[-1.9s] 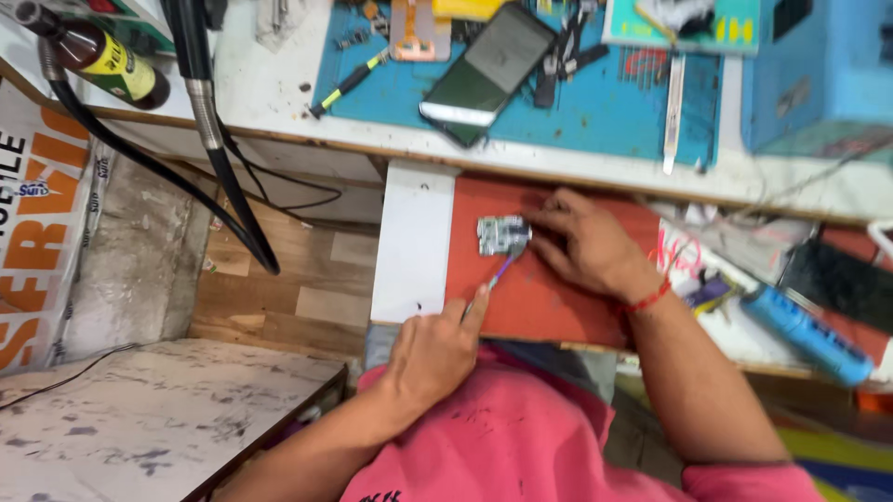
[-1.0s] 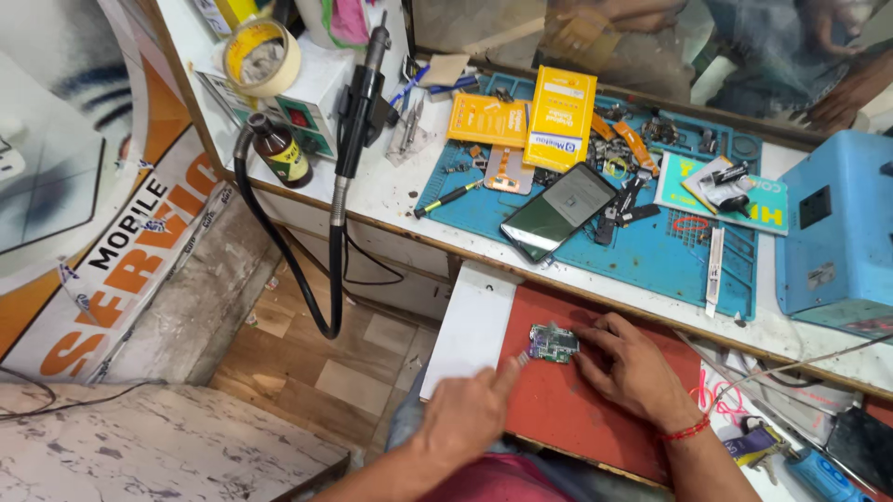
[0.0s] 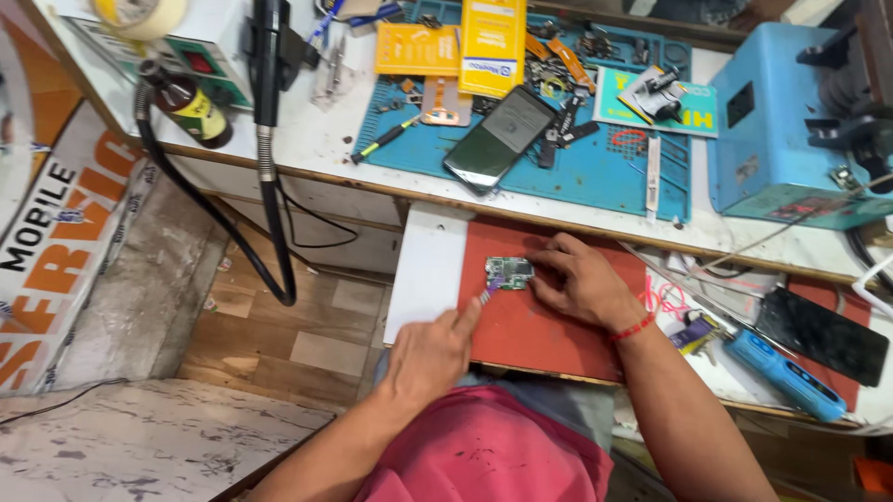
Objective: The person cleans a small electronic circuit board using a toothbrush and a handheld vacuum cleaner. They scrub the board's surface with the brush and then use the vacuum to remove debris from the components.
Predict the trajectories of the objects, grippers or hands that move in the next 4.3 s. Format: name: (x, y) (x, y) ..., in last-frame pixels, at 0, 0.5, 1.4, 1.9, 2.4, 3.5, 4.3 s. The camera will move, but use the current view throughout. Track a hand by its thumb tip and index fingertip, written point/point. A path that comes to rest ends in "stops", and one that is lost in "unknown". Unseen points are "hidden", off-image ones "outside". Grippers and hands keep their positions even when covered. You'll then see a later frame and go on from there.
purple toothbrush: (484, 297) (478, 287) (481, 292) (475, 284) (478, 298) (468, 280) (467, 280)
left hand: (464, 332)/(474, 300) (460, 320)/(467, 290) (458, 328)/(467, 296) (455, 321)/(467, 291) (457, 332)/(470, 301) (448, 317)/(459, 287) (448, 316)/(459, 289)

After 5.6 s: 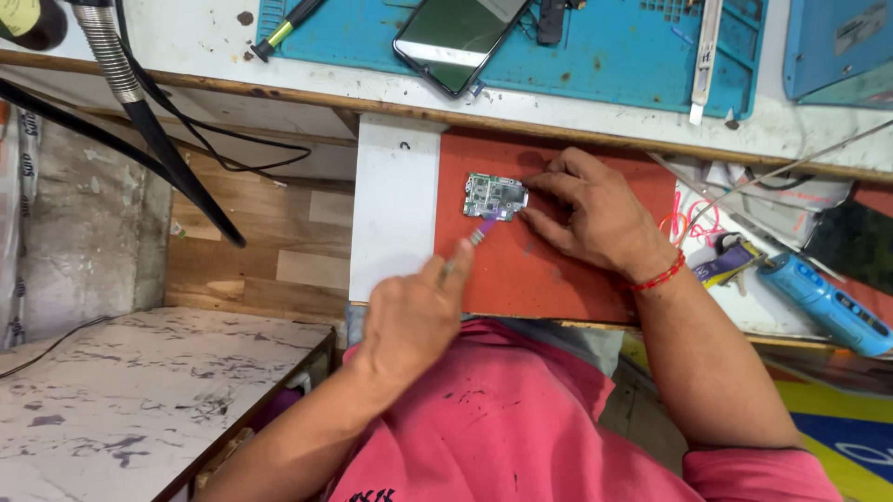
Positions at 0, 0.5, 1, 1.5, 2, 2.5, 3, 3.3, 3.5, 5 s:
purple toothbrush: (476, 237) (469, 232) (460, 223) (452, 221) (459, 232) (452, 217) (445, 249) (450, 262) (486, 262) (493, 216)
left hand: (445, 282)/(461, 240) (439, 277)/(453, 237) (436, 273)/(448, 234) (431, 268)/(442, 232) (437, 277)/(448, 239) (431, 261)/(443, 225) (421, 294)/(435, 254) (435, 284)/(452, 268) (476, 307)/(487, 284) (486, 240)/(470, 172)
right hand: (530, 210)/(524, 175) (534, 214)/(526, 181) (533, 220)/(526, 179) (529, 218)/(522, 183) (528, 216)/(521, 180) (525, 217)/(521, 182) (528, 211)/(521, 178) (508, 253)/(501, 221) (495, 280)/(481, 257) (533, 272)/(506, 221)

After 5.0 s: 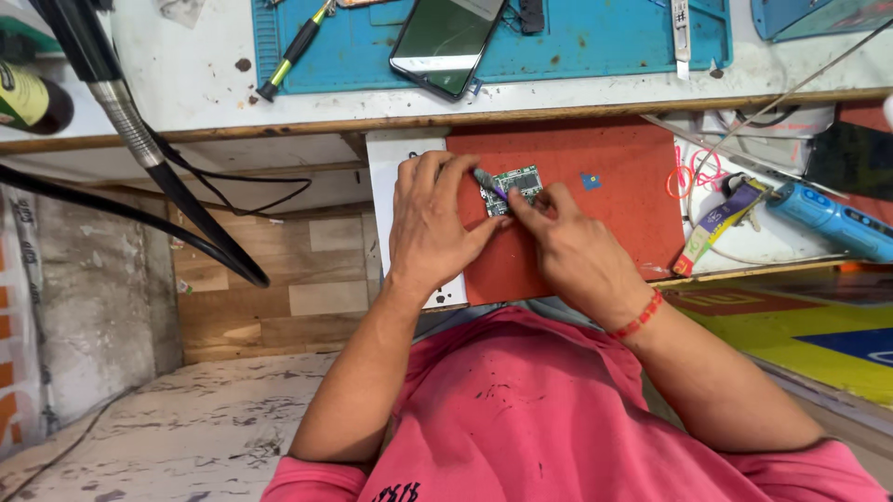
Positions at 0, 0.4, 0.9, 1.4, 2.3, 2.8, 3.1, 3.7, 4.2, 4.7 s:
purple toothbrush: (505, 197) (519, 197) (536, 184) (541, 169) (534, 193) (532, 198) (541, 177) (520, 194) (540, 181) (529, 189)
left hand: (504, 221)/(474, 160) (498, 216)/(475, 179) (504, 222)/(477, 187) (504, 217)/(475, 183) (505, 217)/(475, 184) (507, 215)/(479, 182) (504, 216)/(475, 184) (506, 213)/(478, 182) (506, 215)/(479, 185) (503, 213)/(478, 174)
right hand: (556, 241)/(518, 198) (566, 239)/(535, 185) (568, 234)/(540, 183) (575, 231)/(542, 180) (575, 241)/(543, 184) (563, 238)/(540, 182) (567, 236)/(542, 185) (560, 240)/(529, 190) (574, 225)/(548, 182) (569, 240)/(531, 195)

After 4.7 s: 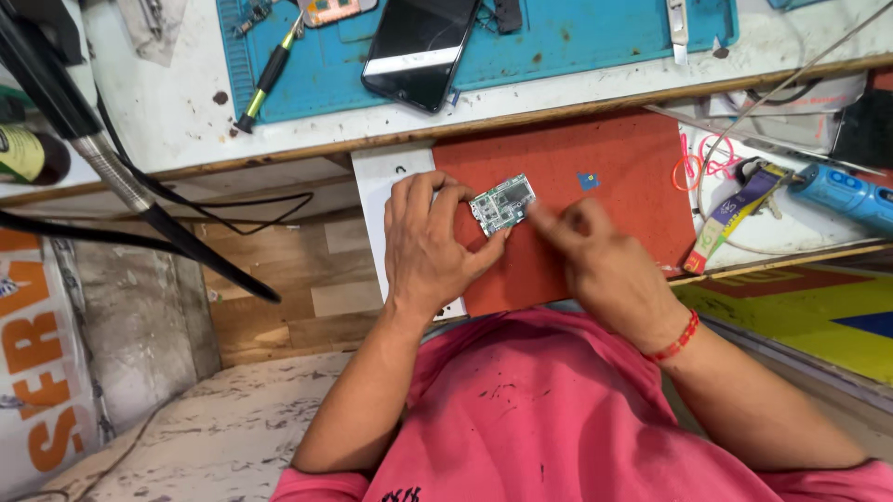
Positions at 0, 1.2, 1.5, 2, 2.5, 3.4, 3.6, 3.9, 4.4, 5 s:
purple toothbrush: (526, 211) (496, 207) (504, 233) (511, 233) (512, 220) (491, 242) (516, 254) (512, 244) (507, 237) (521, 199)
small green circuit board: (502, 204) (501, 214) (501, 214) (503, 218) (502, 215) (501, 218) (495, 223) (497, 222) (503, 212) (502, 225)
left hand: (499, 238)/(471, 201) (498, 253)/(458, 199) (497, 248)/(458, 198) (501, 251)/(470, 218) (502, 251)/(464, 219) (497, 257)/(457, 213) (497, 262)/(452, 216) (498, 260)/(453, 215) (501, 256)/(458, 212) (502, 255)/(471, 224)
right hand: (570, 261)/(528, 217) (552, 257)/(504, 220) (552, 267)/(509, 228) (563, 267)/(520, 226) (561, 250)/(521, 211) (550, 265)/(498, 231) (563, 279)/(512, 245) (561, 274)/(516, 236) (568, 265)/(518, 228) (561, 249)/(521, 210)

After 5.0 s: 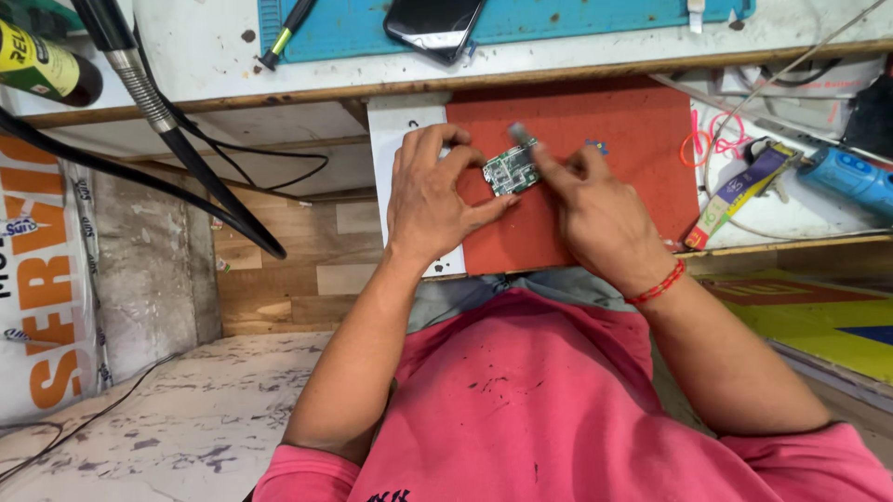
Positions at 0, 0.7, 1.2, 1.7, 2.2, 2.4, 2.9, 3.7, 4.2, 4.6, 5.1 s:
purple toothbrush: (533, 146) (518, 162) (536, 142) (520, 160) (526, 172) (509, 186) (529, 169) (547, 146) (547, 137) (521, 175) (528, 160)
small green circuit board: (512, 170) (516, 165) (510, 163) (513, 160) (515, 163) (513, 152) stops
left hand: (509, 202)/(481, 167) (510, 204)/(479, 160) (508, 203)/(476, 157) (510, 203)/(479, 150) (506, 199)/(475, 143) (506, 195)/(474, 139) (505, 192)/(479, 153) stops
right hand: (568, 201)/(532, 158) (563, 206)/(523, 167) (572, 195)/(530, 156) (579, 213)/(529, 171) (569, 209)/(524, 162) (578, 214)/(527, 171) (582, 207)/(544, 153) (574, 204)/(544, 149) (584, 204)/(551, 154) (572, 203)/(537, 155) (574, 192)/(539, 148)

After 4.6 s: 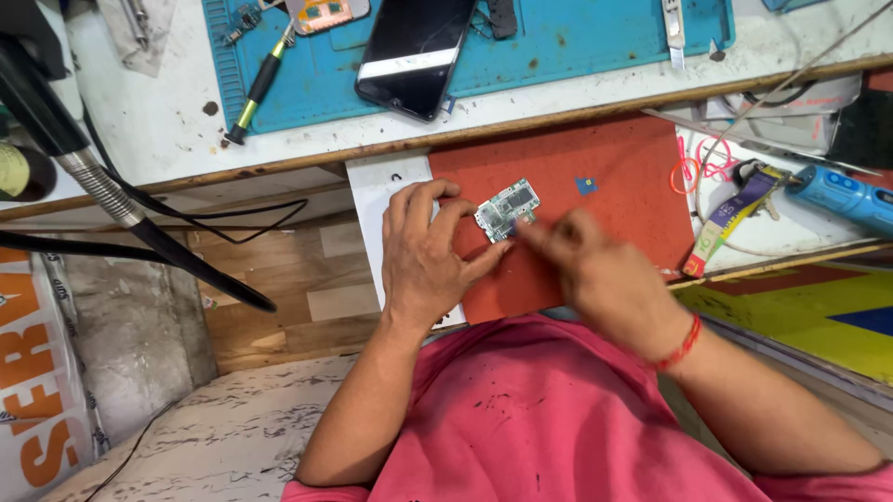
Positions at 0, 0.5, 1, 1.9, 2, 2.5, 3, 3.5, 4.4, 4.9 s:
purple toothbrush: (513, 229) (519, 213) (517, 215) (510, 235) (527, 196) (501, 210) (513, 246) (517, 242) (530, 189) (514, 211)
right hand: (567, 253)/(528, 209) (568, 241)/(529, 200) (572, 247)/(531, 201) (574, 262)/(525, 219) (574, 245)/(531, 201) (548, 257)/(512, 218) (564, 271)/(518, 230) (569, 271)/(523, 230) (565, 242)/(527, 200) (561, 242)/(526, 198)

